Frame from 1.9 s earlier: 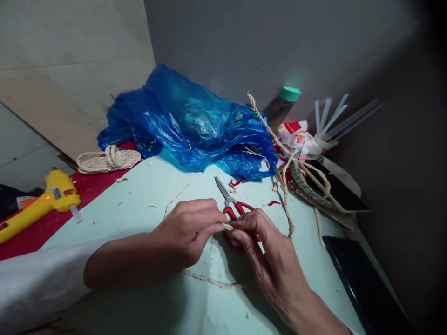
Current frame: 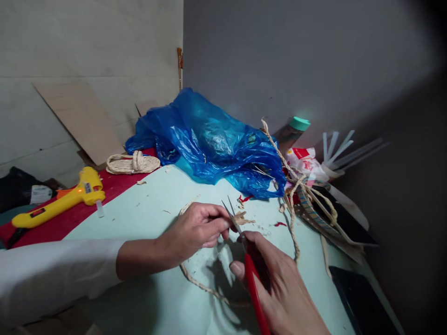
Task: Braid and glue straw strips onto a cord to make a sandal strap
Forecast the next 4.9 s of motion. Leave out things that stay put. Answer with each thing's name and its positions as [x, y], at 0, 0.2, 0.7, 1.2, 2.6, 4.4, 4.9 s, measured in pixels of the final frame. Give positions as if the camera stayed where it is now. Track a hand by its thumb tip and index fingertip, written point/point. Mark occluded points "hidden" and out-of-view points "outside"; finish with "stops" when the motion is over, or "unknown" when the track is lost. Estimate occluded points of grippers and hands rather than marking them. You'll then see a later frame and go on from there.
red-handled scissors: [247, 256] [248, 258] [246, 256] [246, 260] [291, 248] stops
short braided straw strip: [234, 220] [234, 221] [234, 225] [232, 227] [214, 179] [222, 196] [259, 224]
left hand: [233, 223]/[235, 230] [233, 226]/[232, 238] [235, 228]/[228, 245] [235, 229]/[228, 247] [215, 178]/[217, 178] [223, 200]/[226, 201] [255, 222]/[262, 224]
right hand: [236, 261]/[241, 256] [240, 261]/[242, 267] [234, 263]/[247, 270] [241, 264]/[249, 279] [248, 233]/[245, 228] unknown

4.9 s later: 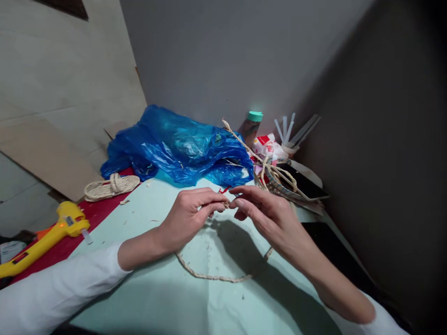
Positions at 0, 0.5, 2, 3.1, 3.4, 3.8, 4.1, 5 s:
short braided straw strip: [226, 204] [256, 201] [252, 196] [262, 209] [260, 216] [253, 224] [252, 226] [252, 216]
left hand: [224, 204]/[230, 204] [256, 201]/[254, 196] [252, 204]/[253, 212] [263, 215]/[255, 231] [262, 214]/[258, 228] [254, 226]/[252, 237] [253, 232]/[252, 244] [247, 228]/[245, 240]
right hand: [239, 199]/[231, 194] [265, 201]/[260, 207] [260, 200]/[254, 192] [265, 196]/[261, 211] [265, 198]/[257, 209] [260, 204]/[250, 215] [259, 209]/[247, 220] [251, 213]/[241, 207]

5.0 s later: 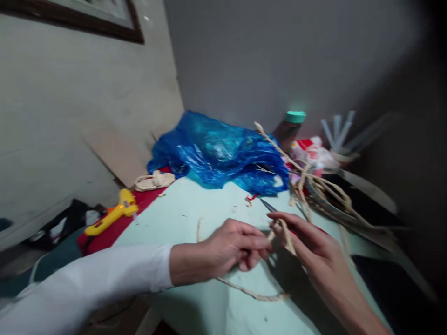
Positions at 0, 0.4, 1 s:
short braided straw strip: [278, 230] [270, 226] [192, 176]
left hand: [271, 243]/[267, 255] [268, 247]/[262, 256] [190, 199]/[191, 208]

